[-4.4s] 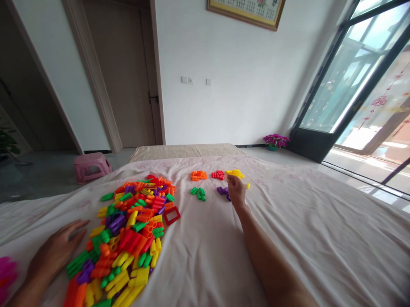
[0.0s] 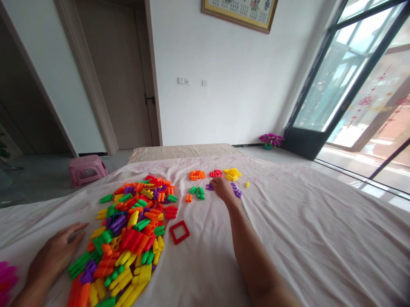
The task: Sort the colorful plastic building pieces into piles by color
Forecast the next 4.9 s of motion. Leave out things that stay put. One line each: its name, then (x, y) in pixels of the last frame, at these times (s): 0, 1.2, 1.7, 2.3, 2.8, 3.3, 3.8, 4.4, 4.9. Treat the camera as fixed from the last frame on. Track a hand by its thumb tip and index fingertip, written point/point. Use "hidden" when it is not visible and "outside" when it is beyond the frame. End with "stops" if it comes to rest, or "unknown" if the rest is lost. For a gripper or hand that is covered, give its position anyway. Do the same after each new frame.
purple building piece: (209, 187) (219, 188) (219, 188) (219, 188) (219, 188) hidden hidden hidden hidden
small orange building piece: (189, 198) (188, 193) (195, 181) stops
green building piece: (172, 199) (172, 199) (172, 199) (172, 199) (171, 197) (205, 185) (201, 189) stops
red building piece: (170, 211) (170, 211) (170, 211) (170, 211) (170, 211) (170, 211) (170, 211) (194, 187) (216, 173)
right hand: (213, 182)/(212, 187) (189, 196)/(188, 189) (204, 181)/(201, 175) (191, 194)/(190, 191) (174, 201)/(172, 196) (204, 187)/(204, 184) (177, 204)/(177, 199) (190, 190)/(191, 187) (218, 176)/(216, 170)

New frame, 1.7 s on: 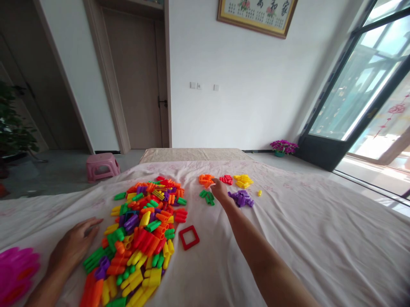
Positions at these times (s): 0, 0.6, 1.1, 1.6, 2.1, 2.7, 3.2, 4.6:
green building piece: (182, 201) (182, 201) (181, 201) (216, 190) (211, 195) stops
red building piece: (181, 215) (181, 215) (181, 215) (181, 215) (181, 215) (204, 192) (227, 178) (227, 180)
orange building piece: hidden hidden hidden hidden hidden (180, 211) (180, 211) (215, 186)
right hand: (214, 187)/(211, 180) (201, 198)/(200, 196) (183, 204)/(181, 199) (214, 193)/(214, 189) (187, 208)/(187, 203) (201, 194)/(201, 192) (229, 182)/(226, 175) (216, 187)/(217, 187)

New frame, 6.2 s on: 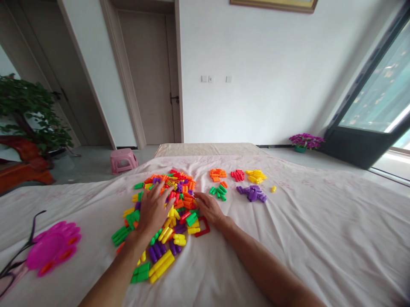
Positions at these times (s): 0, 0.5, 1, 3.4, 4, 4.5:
green building piece: (192, 219) (188, 217) (221, 185) hidden (222, 190) hidden
yellow building piece: hidden hidden (193, 223) (193, 223) (193, 223) (208, 196)
left hand: (172, 197)/(172, 188) (125, 210)/(129, 208) stops
right hand: (196, 199)/(193, 196) (188, 223)/(190, 216) (223, 184)/(225, 190) (213, 194)/(210, 191) (196, 231)/(194, 219) (208, 199)/(209, 198)

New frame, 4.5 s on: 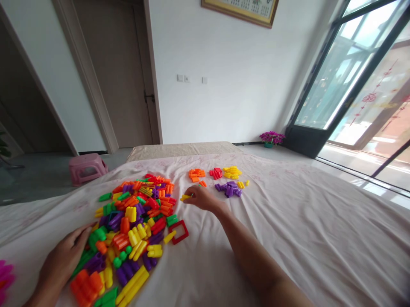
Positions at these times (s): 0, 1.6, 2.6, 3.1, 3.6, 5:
yellow building piece: (186, 198) (251, 180) stops
green building piece: (172, 220) (175, 210) (197, 203) stops
orange building piece: hidden (165, 210) (166, 206) (179, 192) (196, 177) (196, 177)
red building piece: hidden hidden hidden (170, 209) (170, 209) (206, 178)
right hand: (185, 201)/(187, 200) (177, 213)/(177, 209) (166, 212)/(166, 204) (183, 195)/(181, 188) (205, 180)/(205, 174) (206, 179)/(207, 178)

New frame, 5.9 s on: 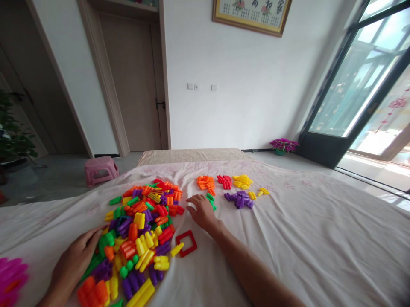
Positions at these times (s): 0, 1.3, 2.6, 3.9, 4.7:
red building piece: (179, 210) (226, 184) (228, 189) hidden hidden
orange building piece: (172, 211) (172, 211) (173, 207) (210, 191) hidden
red building piece: (167, 235) (167, 235) (167, 235) (167, 235) (208, 188)
right hand: (189, 206)/(186, 203) (224, 186)/(226, 180) (179, 211)/(177, 210) (173, 228)/(170, 221) (204, 187)/(206, 190)

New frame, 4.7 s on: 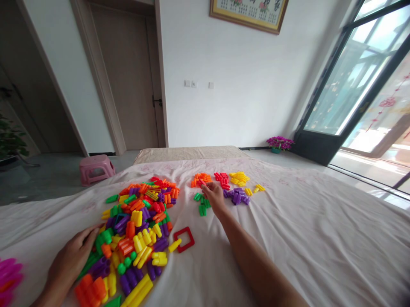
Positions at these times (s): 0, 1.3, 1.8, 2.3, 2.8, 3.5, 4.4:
right hand: (201, 184)/(203, 188) (226, 186)/(234, 182) unknown

